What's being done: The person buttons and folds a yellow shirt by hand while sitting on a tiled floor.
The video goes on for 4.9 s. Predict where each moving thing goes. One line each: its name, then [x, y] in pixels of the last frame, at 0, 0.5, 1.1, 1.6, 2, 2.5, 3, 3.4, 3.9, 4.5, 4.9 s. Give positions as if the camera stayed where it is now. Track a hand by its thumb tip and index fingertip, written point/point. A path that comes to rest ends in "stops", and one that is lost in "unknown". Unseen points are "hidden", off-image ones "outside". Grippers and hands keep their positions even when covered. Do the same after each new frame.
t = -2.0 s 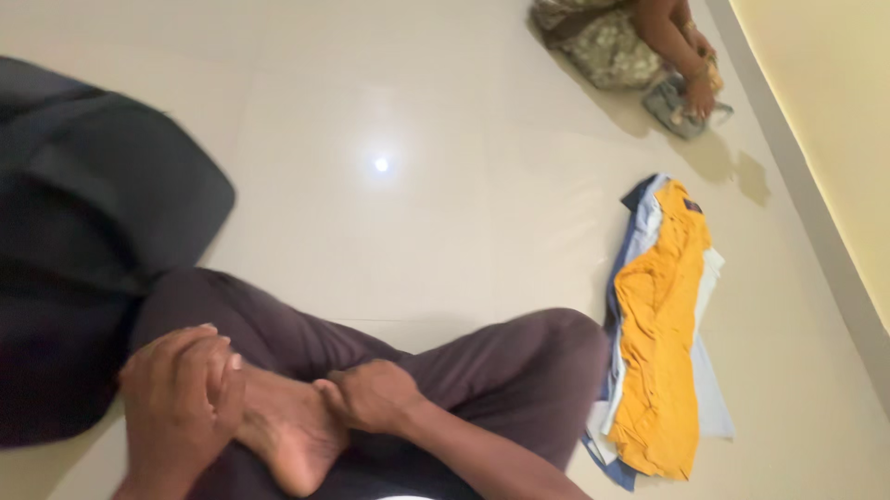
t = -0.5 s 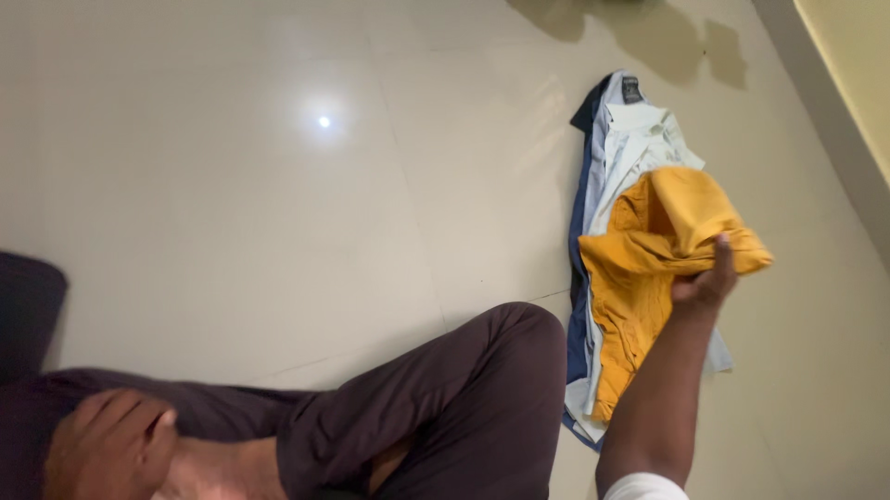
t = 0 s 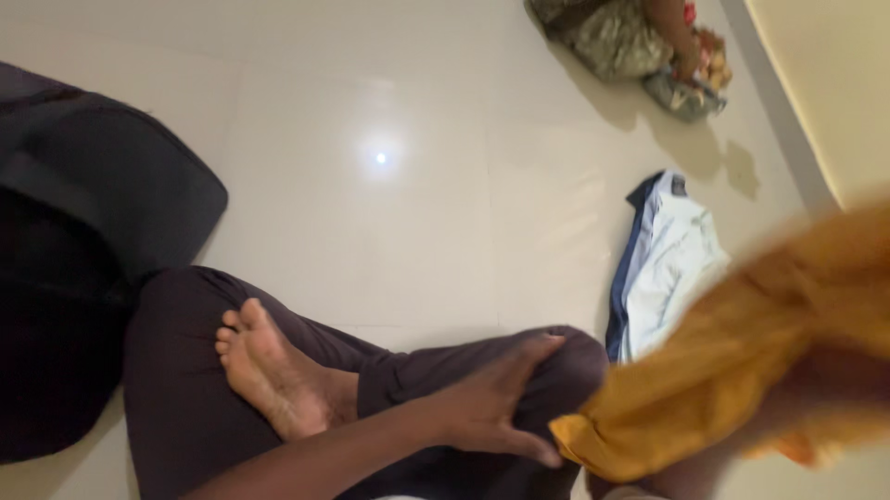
yellow long-sleeved shirt: [737, 347] [429, 197] [421, 182] [414, 205] [400, 206] [389, 212] [392, 213] [389, 212] [367, 207] [368, 208] [377, 207]
left hand: [542, 457]/[550, 343] [368, 243]/[340, 212] [388, 248]/[378, 211] [380, 249]/[359, 242] [403, 255]/[401, 215] [373, 254]/[359, 214] [399, 210]/[387, 193] [429, 147]/[410, 147] [388, 112]/[378, 103] [299, 240]/[249, 207] [269, 191]/[251, 189]
right hand: [729, 164]/[739, 137] [427, 226]/[431, 224] [499, 235]/[502, 211] [441, 306]/[438, 303] [502, 242]/[513, 220] [570, 200]/[599, 193] [472, 225]/[484, 225] [392, 269]/[375, 244] [426, 230]/[433, 219] [470, 246]/[470, 246] [494, 228]/[495, 225]

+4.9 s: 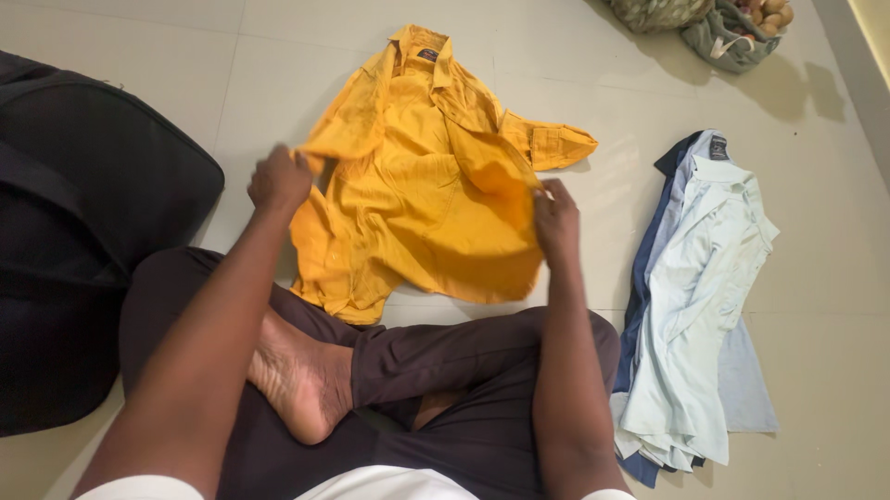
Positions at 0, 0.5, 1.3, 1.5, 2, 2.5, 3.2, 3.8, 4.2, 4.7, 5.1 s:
yellow long-sleeved shirt: [414, 174] [420, 173] [413, 167] [412, 161] [415, 151] [407, 149] [412, 154] [416, 152] [442, 151] [436, 156] [437, 168]
left hand: [307, 160]/[290, 159] [378, 202]/[368, 195] [272, 164]/[243, 134] [356, 186]/[330, 170] [358, 139]/[351, 147] [317, 129]/[324, 134] [329, 154]/[326, 158] [325, 144]/[299, 123] [415, 227]/[390, 193] [432, 253]/[429, 223] [392, 217]/[376, 222]
right hand: [538, 195]/[538, 191] [448, 247]/[445, 239] [455, 242]/[465, 198] [436, 231]/[444, 210] [420, 223]/[435, 209] [468, 207]/[477, 201] [492, 220]/[493, 219] [481, 235]/[484, 221] [478, 232]/[478, 228] [476, 202]/[485, 208] [428, 248]/[443, 233]

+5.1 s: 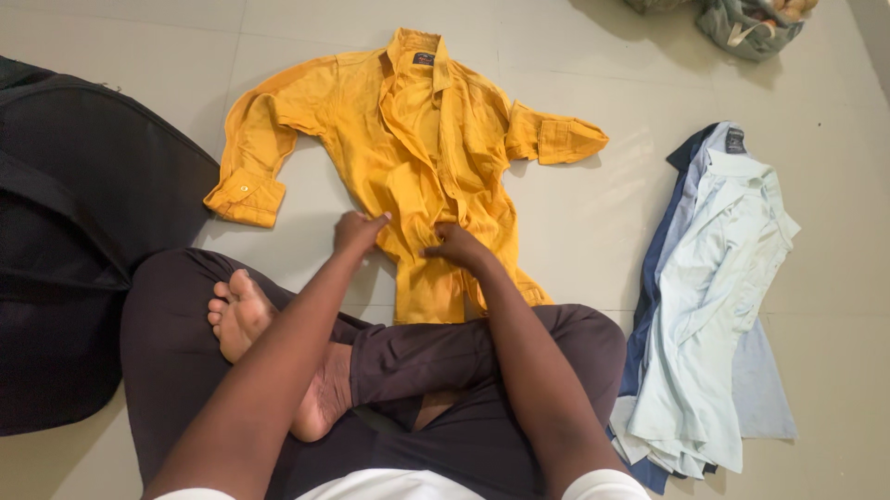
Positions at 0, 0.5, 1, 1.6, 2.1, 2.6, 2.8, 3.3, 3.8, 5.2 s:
yellow long-sleeved shirt: [428, 169] [406, 159] [413, 172] [409, 136] [398, 130] [419, 145] [423, 142] [410, 166] stops
left hand: [385, 219]/[370, 225] [303, 155]/[292, 158] [326, 207]/[299, 174] [411, 159]/[394, 123] [397, 158]/[388, 135] [449, 253]/[444, 230] [438, 242]/[440, 232] [386, 250]/[376, 234] [361, 250]/[347, 245] [414, 70]/[404, 60]
right hand: [421, 249]/[436, 234] [454, 184]/[449, 190] [437, 295]/[436, 289] [435, 170]/[455, 141] [456, 170]/[465, 165] [549, 198]/[555, 204] [568, 207]/[572, 211] [505, 226]/[509, 219] [464, 222]/[470, 223] [457, 214]/[470, 219]

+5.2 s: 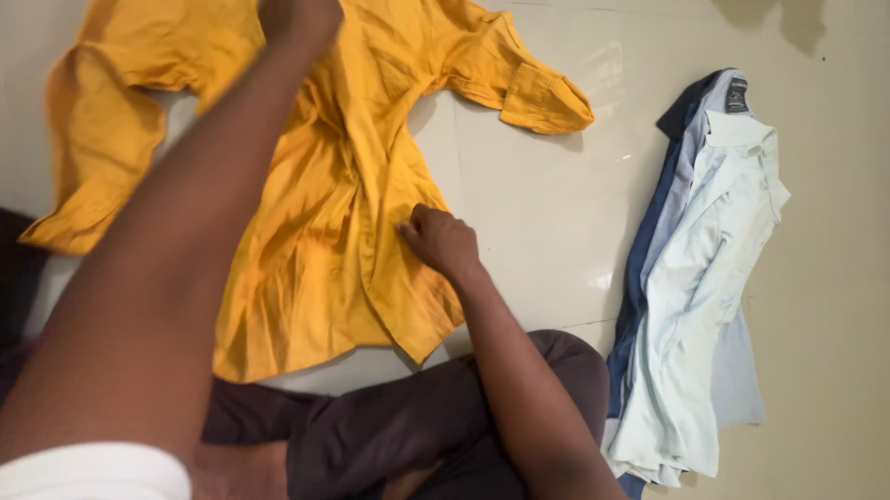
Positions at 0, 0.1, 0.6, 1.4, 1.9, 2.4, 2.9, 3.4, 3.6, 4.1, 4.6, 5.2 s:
yellow long-sleeved shirt: [327, 153] [322, 159] [327, 156] [327, 178] [332, 171] [341, 160] [329, 181] [327, 179] [328, 180] [325, 181] stops
left hand: [327, 8]/outside [325, 71]/[313, 59] [334, 302]/[329, 281] [351, 261]/[351, 255] [347, 257]/[347, 255] [348, 256]/[348, 249] [364, 285]/[359, 280] [354, 290]/[349, 286] [364, 291]/[359, 287] [360, 291]/[363, 279] [355, 291]/[356, 281] [356, 292]/[356, 285]
right hand: [401, 228]/[418, 230] [398, 225]/[414, 224] [410, 260]/[414, 249] [383, 270]/[398, 259] [412, 246]/[413, 234] [404, 278]/[407, 271] [381, 288]/[377, 284] [385, 279]/[382, 272] [380, 282]/[375, 265] [374, 288]/[378, 271] stops

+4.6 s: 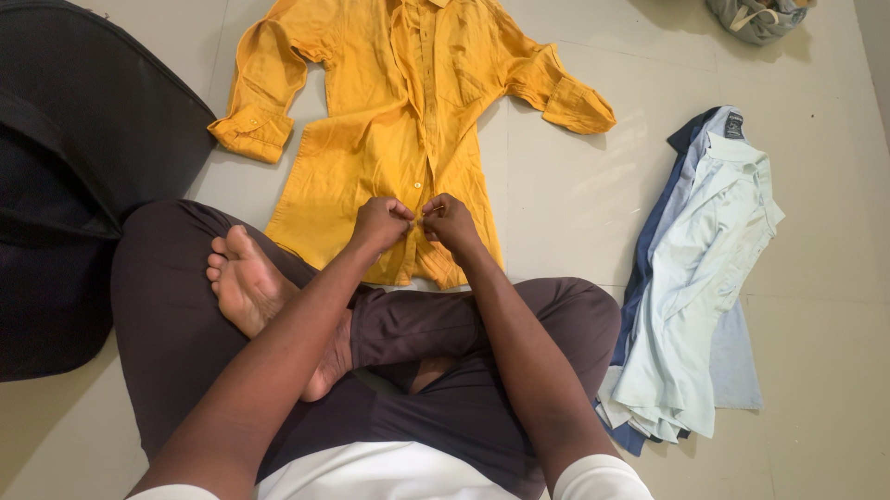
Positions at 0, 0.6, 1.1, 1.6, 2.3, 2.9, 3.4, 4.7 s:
left hand: [408, 225]/[409, 217] [409, 224]/[409, 220] [410, 225]/[410, 222] [409, 217]/[409, 220] [411, 220]/[409, 217] [405, 229]/[392, 221] [408, 231]/[389, 192] [405, 187]/[402, 186]
right hand: [425, 219]/[427, 212] [424, 218]/[424, 213] [422, 226]/[425, 215] [420, 226]/[426, 218] [423, 224]/[421, 220] [425, 243]/[429, 242] [432, 214]/[448, 205] [416, 188]/[410, 191]

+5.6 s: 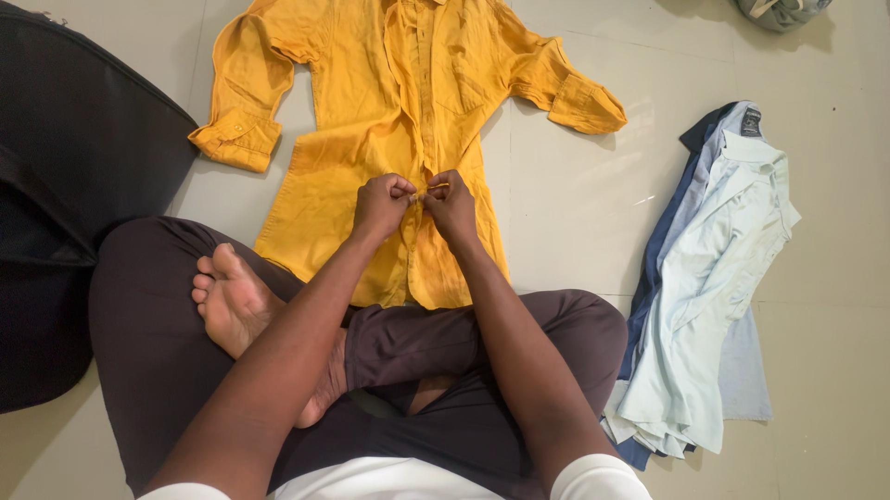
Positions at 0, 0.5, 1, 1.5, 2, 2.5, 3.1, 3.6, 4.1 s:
left hand: [410, 196]/[410, 190] [412, 199]/[412, 194] [411, 198]/[408, 194] [411, 196]/[406, 193] [409, 198]/[408, 194] [414, 194]/[410, 198] [408, 192]/[404, 193] [410, 209]/[399, 197] [410, 239]/[358, 187]
right hand: [423, 196]/[432, 185] [424, 194]/[433, 185] [423, 192]/[432, 184] [424, 192]/[433, 188] [423, 195]/[430, 182] [420, 199]/[429, 189] [418, 200]/[417, 193] [437, 204]/[442, 190] [466, 222]/[495, 199]

